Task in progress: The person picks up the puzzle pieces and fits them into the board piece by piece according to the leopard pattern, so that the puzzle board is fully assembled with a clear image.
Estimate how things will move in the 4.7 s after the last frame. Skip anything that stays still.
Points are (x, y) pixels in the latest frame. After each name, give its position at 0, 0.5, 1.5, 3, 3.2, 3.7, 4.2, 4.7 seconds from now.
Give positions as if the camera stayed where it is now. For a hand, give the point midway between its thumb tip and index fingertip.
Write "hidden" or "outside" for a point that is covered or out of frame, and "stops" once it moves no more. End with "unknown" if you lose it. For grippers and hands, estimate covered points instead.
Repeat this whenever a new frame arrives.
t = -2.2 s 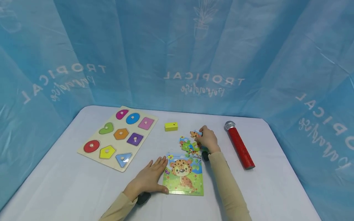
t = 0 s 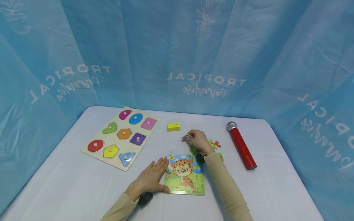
blue puzzle piece with yellow bird: (188, 137) (176, 153) (173, 157) stops
leopard face puzzle piece: (200, 137) (200, 137) (200, 137) (200, 137) (200, 137) (201, 137) (202, 137) (205, 146)
right hand: (183, 137) (174, 151) (172, 155) (172, 159) (172, 160) (189, 145) (199, 138) (199, 146)

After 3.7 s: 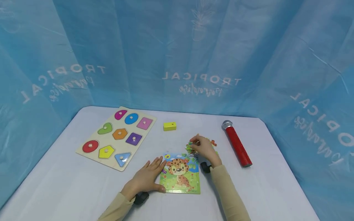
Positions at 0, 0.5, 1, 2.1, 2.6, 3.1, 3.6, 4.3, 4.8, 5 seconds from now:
leopard face puzzle piece: (198, 137) (198, 136) (201, 145) (178, 170) stops
blue and green edge puzzle piece: (201, 147) (201, 147) (201, 147) (201, 147) (201, 146) (200, 146) (202, 158) (192, 168) stops
right hand: (186, 144) (195, 137) (195, 145) (177, 172) (184, 153) (193, 145) (201, 155) (188, 167) (190, 161) (193, 148)

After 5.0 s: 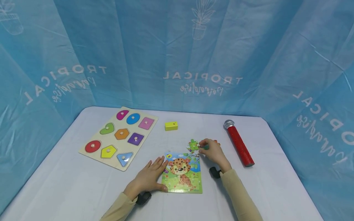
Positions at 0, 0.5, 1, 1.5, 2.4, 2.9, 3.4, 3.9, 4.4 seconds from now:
green grass corner puzzle piece: (193, 145) (196, 145) (187, 152) (171, 183) stops
flower edge puzzle piece: (192, 150) (192, 150) (192, 150) (192, 150) (192, 150) (194, 148) (197, 149) (192, 149) (171, 167)
right hand: (195, 148) (193, 143) (181, 149) (167, 175) (190, 145) (188, 146) (193, 147) (188, 148) (168, 167)

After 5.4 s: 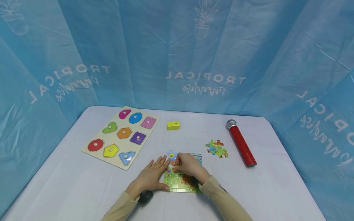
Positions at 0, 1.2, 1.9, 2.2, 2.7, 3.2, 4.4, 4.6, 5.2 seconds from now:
leopard body puzzle piece: (217, 144) (217, 143) (182, 177) stops
blue leafy corner puzzle piece: (211, 147) (211, 147) (211, 147) (211, 147) (211, 147) (212, 147) (193, 156) stops
right hand: (172, 167) (212, 144) (180, 175) (178, 176) (181, 172) (206, 147) (187, 153) (188, 153) (188, 157)

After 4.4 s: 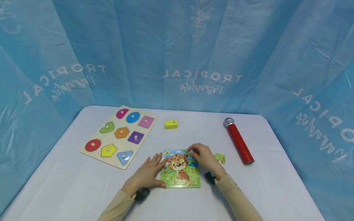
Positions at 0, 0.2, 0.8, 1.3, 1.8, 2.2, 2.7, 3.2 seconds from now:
green puzzle piece with leopard tail: (220, 158) (220, 158) (220, 158) (218, 157) (217, 155) (209, 152) (194, 168) (193, 176)
right hand: (185, 152) (186, 152) (186, 156) (214, 156) (210, 158) (205, 148) (191, 162) (186, 171)

